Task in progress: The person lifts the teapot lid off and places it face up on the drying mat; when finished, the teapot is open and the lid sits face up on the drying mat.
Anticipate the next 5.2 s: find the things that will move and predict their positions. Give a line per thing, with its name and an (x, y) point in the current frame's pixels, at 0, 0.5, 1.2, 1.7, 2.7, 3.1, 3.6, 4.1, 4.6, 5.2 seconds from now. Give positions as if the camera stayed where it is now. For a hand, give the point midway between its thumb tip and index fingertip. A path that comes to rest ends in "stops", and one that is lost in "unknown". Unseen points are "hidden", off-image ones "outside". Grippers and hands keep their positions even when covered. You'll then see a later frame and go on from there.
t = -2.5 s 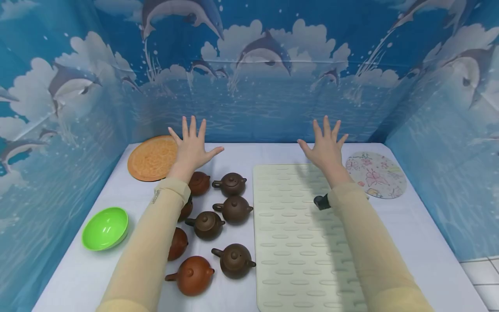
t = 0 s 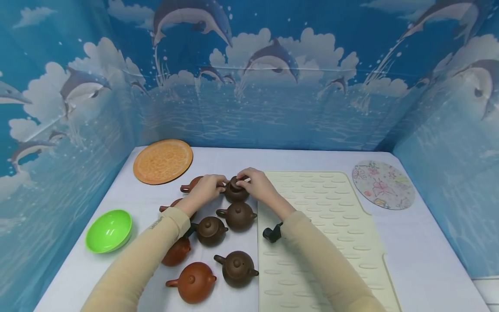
small dark brown teapot lid: (237, 183) (271, 172) (288, 181) (288, 188) stops
dark brown teapot lid: (239, 211) (239, 211) (239, 211) (239, 211) (239, 211) (239, 211) (238, 211) (238, 211) (239, 210) (265, 202)
left hand: (235, 186) (235, 186) (235, 186) (235, 186) (234, 188) (233, 204) (234, 208) stops
right hand: (244, 181) (282, 169) (299, 175) (296, 181) (301, 176) (269, 186) (244, 205) (243, 208) (248, 205) (275, 196)

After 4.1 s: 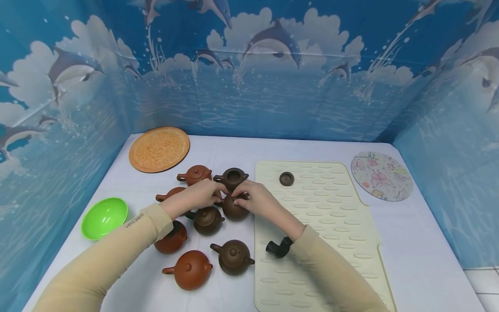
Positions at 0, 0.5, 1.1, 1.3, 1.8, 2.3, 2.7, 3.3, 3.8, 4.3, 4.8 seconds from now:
dark brown teapot lid: (235, 202) (237, 201) (263, 193) (270, 188) (288, 196) (291, 202) stops
left hand: (231, 198) (233, 199) (233, 198) (233, 199) (233, 199) (232, 198) (232, 196) (228, 230) (229, 247) stops
right hand: (240, 199) (245, 196) (273, 187) (283, 181) (300, 188) (302, 193) (305, 191) (284, 199) (244, 240) (238, 253) (238, 253)

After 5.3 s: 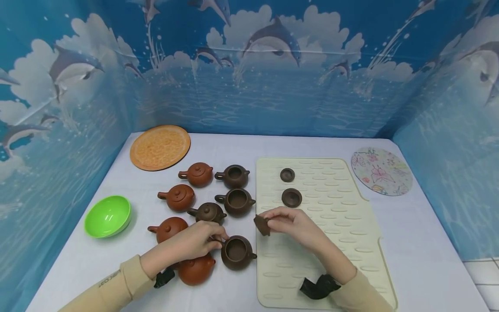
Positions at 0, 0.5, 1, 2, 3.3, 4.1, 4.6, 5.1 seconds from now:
dark brown teapot lid: (262, 225) (294, 211) (296, 225) (295, 228) hidden (295, 227) stops
dark brown teapot lid: (207, 211) (207, 211) (207, 211) (207, 211) (208, 214) (207, 214) (209, 210) (249, 184)
left hand: (233, 244) (233, 243) (232, 243) (233, 244) (204, 207) (206, 210) stops
right hand: (273, 221) (303, 203) (303, 218) (305, 218) (215, 210) (212, 212) (217, 206) (258, 180)

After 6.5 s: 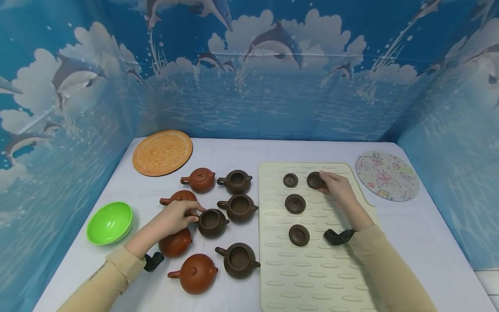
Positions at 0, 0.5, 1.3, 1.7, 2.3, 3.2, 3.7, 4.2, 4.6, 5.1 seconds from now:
red clay teapot lid: (195, 270) (195, 270) (195, 270) (195, 270) (195, 270) (191, 271) (192, 272) (195, 269) (249, 238) (321, 197)
left hand: (209, 216) (209, 216) (203, 212) (197, 245) (193, 267) (192, 270) stops
right hand: (329, 172) (330, 174) (329, 175) (314, 180) (225, 253) (197, 271) (197, 272) (206, 264) (257, 231) (332, 191)

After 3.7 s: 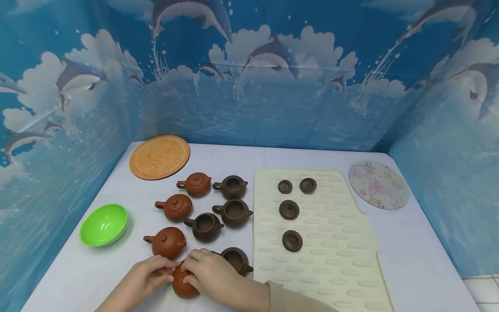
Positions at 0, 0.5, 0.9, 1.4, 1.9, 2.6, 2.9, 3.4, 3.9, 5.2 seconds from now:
red clay teapot lid: (186, 275) (189, 272) (244, 240) (314, 202) (315, 210) stops
left hand: (185, 275) (186, 275) (186, 275) (186, 276) (186, 276) (184, 273) (171, 252) (165, 239) stops
right hand: (191, 275) (200, 266) (252, 234) (325, 196) (327, 203) (326, 197) (300, 193) (198, 222) (169, 240) (184, 237)

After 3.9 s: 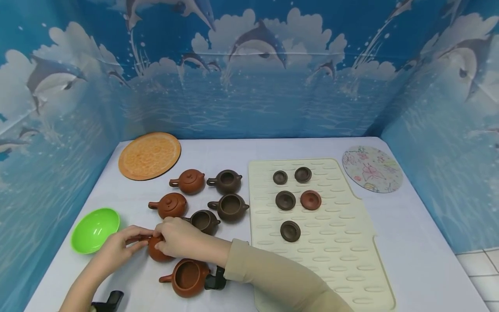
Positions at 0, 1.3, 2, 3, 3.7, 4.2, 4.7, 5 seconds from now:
red clay teapot lid: (161, 242) (163, 241) (286, 215) (317, 228) stops
left hand: (159, 239) (160, 240) (160, 240) (160, 240) (160, 239) (160, 234) (165, 197) (169, 200)
right hand: (163, 241) (178, 238) (294, 208) (324, 220) (319, 215) (274, 201) (190, 199) (176, 197)

